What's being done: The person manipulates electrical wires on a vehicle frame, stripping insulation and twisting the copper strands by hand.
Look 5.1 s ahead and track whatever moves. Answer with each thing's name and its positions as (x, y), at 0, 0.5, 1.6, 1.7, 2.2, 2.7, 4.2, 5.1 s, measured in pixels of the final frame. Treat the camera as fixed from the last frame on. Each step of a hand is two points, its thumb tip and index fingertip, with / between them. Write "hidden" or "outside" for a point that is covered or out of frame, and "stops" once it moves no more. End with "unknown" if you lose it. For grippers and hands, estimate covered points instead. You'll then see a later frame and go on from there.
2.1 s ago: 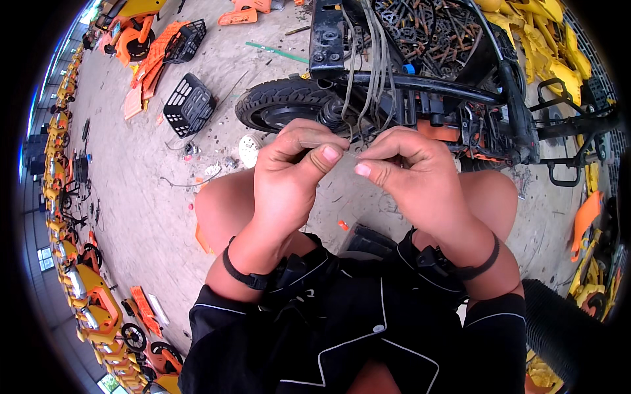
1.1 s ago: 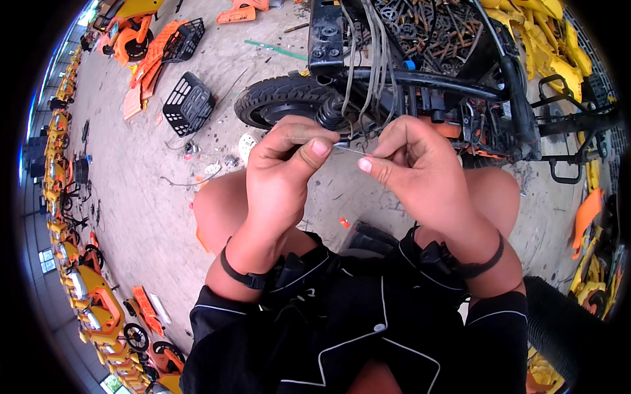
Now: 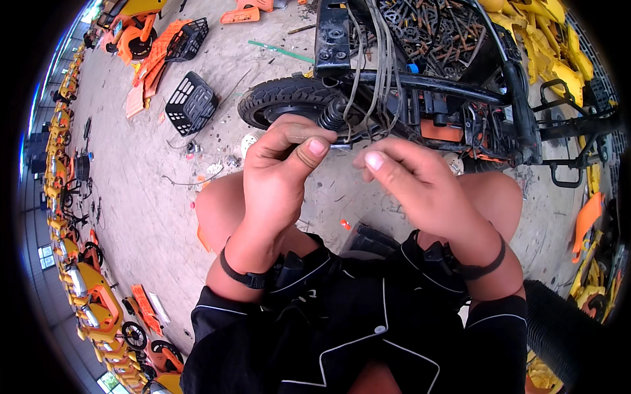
thin wire with red insulation: (347, 149) (345, 149) (342, 146) (342, 144) (341, 141) (338, 142) (345, 154) (360, 152)
left hand: (324, 142)/(328, 136) (315, 138)/(321, 135) (303, 135)/(311, 131) (302, 135)/(311, 130) (296, 129)/(304, 125) (292, 128)/(300, 127) (340, 167)/(317, 130) (352, 164)/(363, 160)
right hand: (367, 163)/(366, 171) (370, 166)/(369, 162) (370, 166)/(368, 158) (372, 164)/(371, 155) (371, 160)/(368, 155) (373, 162)/(372, 158) (368, 165)/(371, 153) (377, 167)/(377, 153)

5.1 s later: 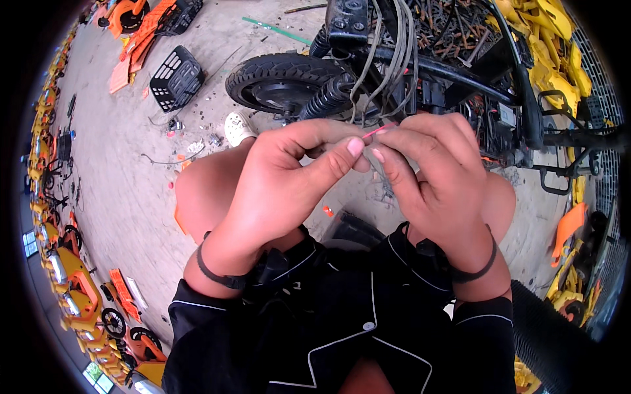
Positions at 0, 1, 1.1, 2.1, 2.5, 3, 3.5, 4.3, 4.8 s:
thin wire with red insulation: (369, 135) (377, 134) (381, 134) (381, 138) (383, 131) (386, 136) (381, 127) (385, 153) (383, 150)
left hand: (360, 147)/(371, 144) (371, 147)/(374, 133) (374, 150)/(375, 137) (372, 158)/(373, 146) (375, 162)/(381, 152) (376, 167)/(382, 152) (366, 161)/(376, 149) (372, 169)/(375, 159) (370, 163)/(370, 155)

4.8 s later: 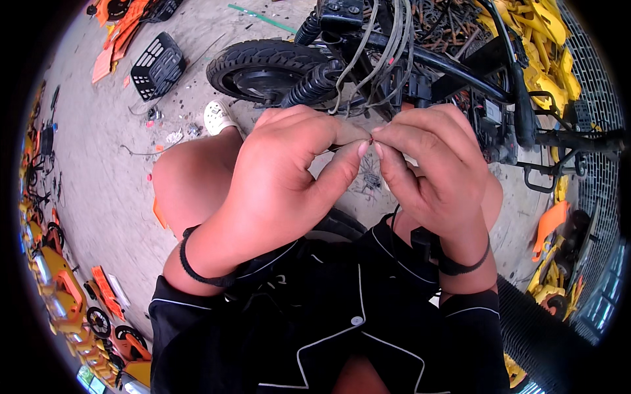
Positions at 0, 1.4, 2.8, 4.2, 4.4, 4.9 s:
thin wire with red insulation: (372, 140) (367, 154) (367, 150) (372, 149) (364, 145) (366, 142)
left hand: (357, 153)/(358, 144) (332, 155)/(355, 137) (332, 163)/(346, 140) (361, 162)/(379, 159) (357, 160)/(374, 152) (354, 162)/(367, 147)
right hand: (379, 148)/(384, 132) (376, 158)/(377, 153) (377, 154)/(377, 152) (378, 146)/(377, 127) (380, 145)/(374, 129) (355, 152)/(350, 132)

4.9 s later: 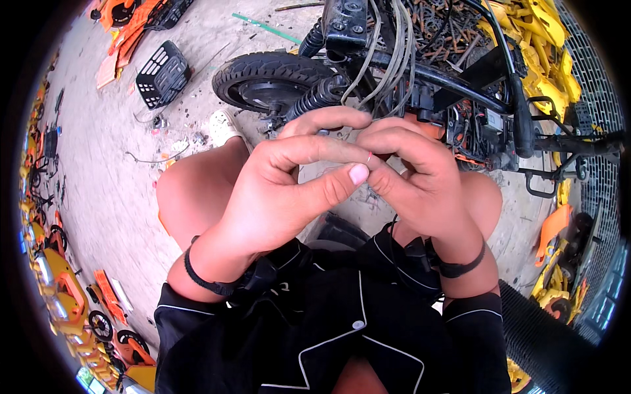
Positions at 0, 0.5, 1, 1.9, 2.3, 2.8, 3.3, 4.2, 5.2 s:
thin wire with red insulation: (370, 158) (367, 147) (365, 143) (367, 152) (377, 167) (368, 154) (372, 164) stops
left hand: (359, 177)/(371, 163) (352, 169)/(361, 153) (345, 168)/(359, 149) (340, 173)/(356, 159) (341, 181)/(358, 166) (341, 170)/(354, 157) (340, 182)/(357, 167) (343, 180)/(359, 167) (345, 176)/(356, 164)
right hand: (359, 167)/(355, 148) (387, 158)/(386, 140) (379, 159)/(381, 145) (374, 165)/(379, 156) (377, 164)/(379, 152) (376, 163)/(374, 148) (378, 170)/(380, 157) (380, 174)/(377, 148) (378, 169)/(380, 157)

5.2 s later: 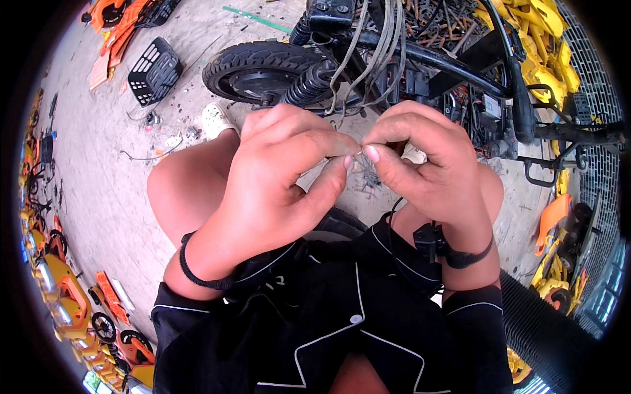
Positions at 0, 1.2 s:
left hand: (334, 164)/(346, 151) (336, 178)/(350, 164)
right hand: (370, 155)/(371, 142) (367, 142)/(370, 136)

